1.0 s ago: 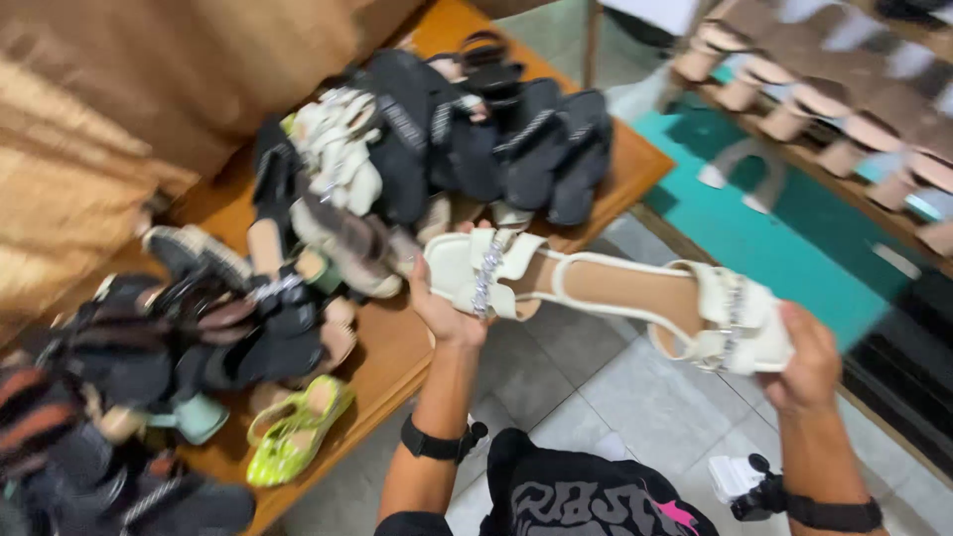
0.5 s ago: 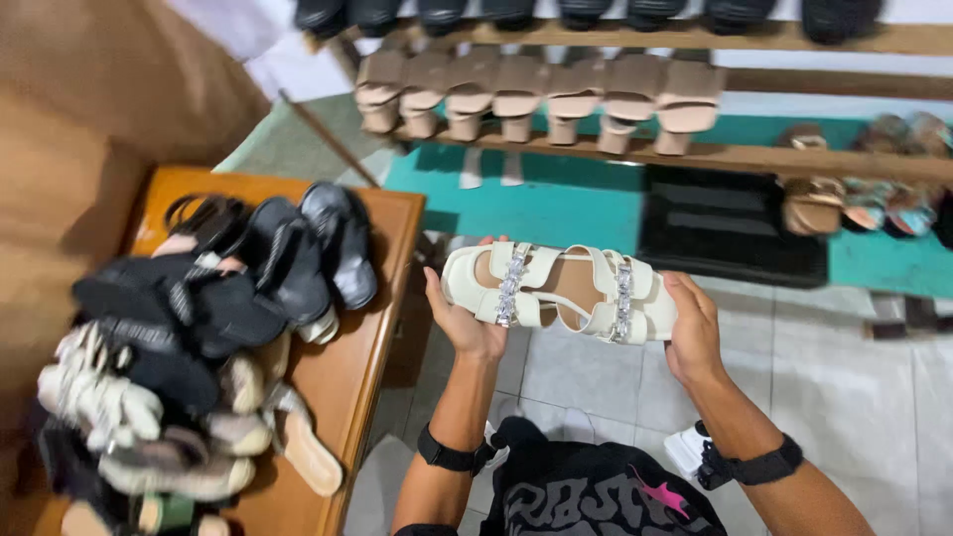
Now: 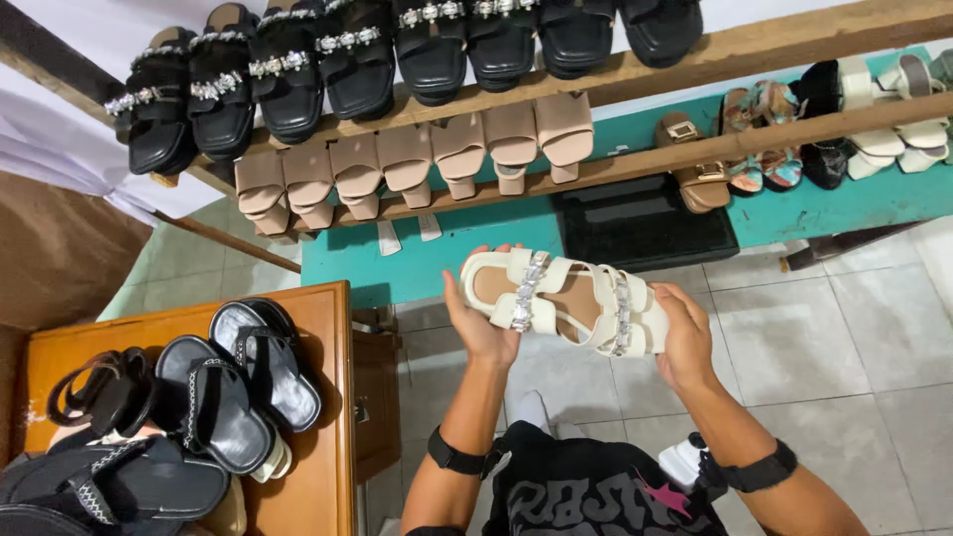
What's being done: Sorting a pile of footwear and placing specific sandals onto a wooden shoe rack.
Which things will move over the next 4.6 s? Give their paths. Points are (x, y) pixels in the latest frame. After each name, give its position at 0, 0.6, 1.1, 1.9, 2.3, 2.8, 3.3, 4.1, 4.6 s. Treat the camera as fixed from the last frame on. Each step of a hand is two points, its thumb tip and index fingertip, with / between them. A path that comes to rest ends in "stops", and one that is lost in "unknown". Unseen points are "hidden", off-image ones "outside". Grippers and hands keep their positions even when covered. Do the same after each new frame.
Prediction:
white rhinestone sandal: (527, 293) (589, 177) (724, 122) (810, 80) (714, 126) (476, 176) (294, 78) (107, 11) outside
white rhinestone sandal: (599, 308) (635, 215) (759, 152) (848, 116) (750, 162) (515, 203) (340, 122) outside outside
left hand: (443, 273)/(487, 249) (556, 135)/(568, 127) (694, 63)/(709, 64) outside/(799, 2) (669, 59)/(675, 59) (455, 209)/(415, 194) (348, 221)/(272, 167) outside outside
right hand: (662, 293)/(643, 288) (694, 205)/(674, 208) (813, 158)/(794, 163) (910, 151)/(880, 91) (809, 234)/(776, 141) (601, 262)/(553, 167) (443, 215)/(408, 96) outside outside

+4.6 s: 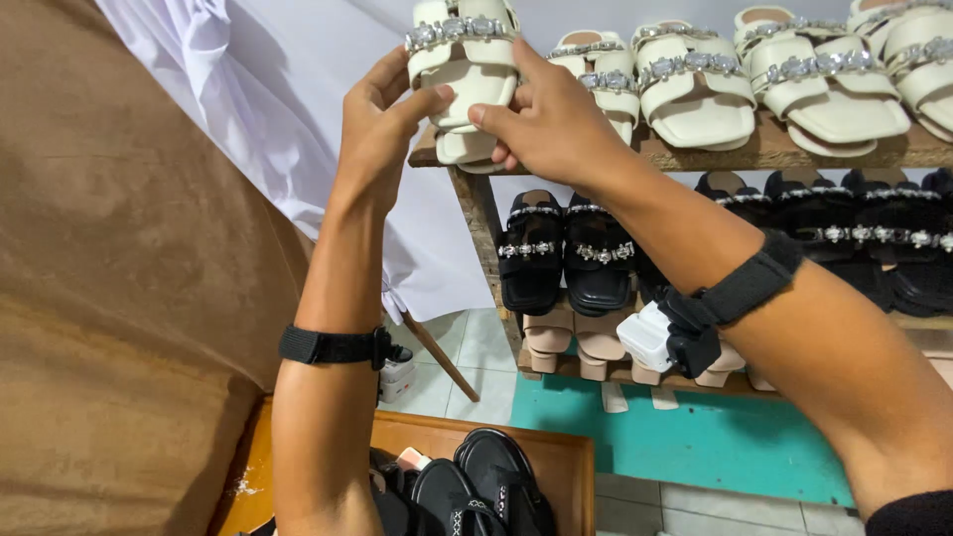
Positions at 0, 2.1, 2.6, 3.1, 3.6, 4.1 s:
left hand: (442, 93)/(419, 45) (382, 159)/(371, 153) outside outside outside outside
right hand: (474, 109)/(495, 45) (576, 230)/(557, 172) (467, 432)/(447, 421) outside outside outside

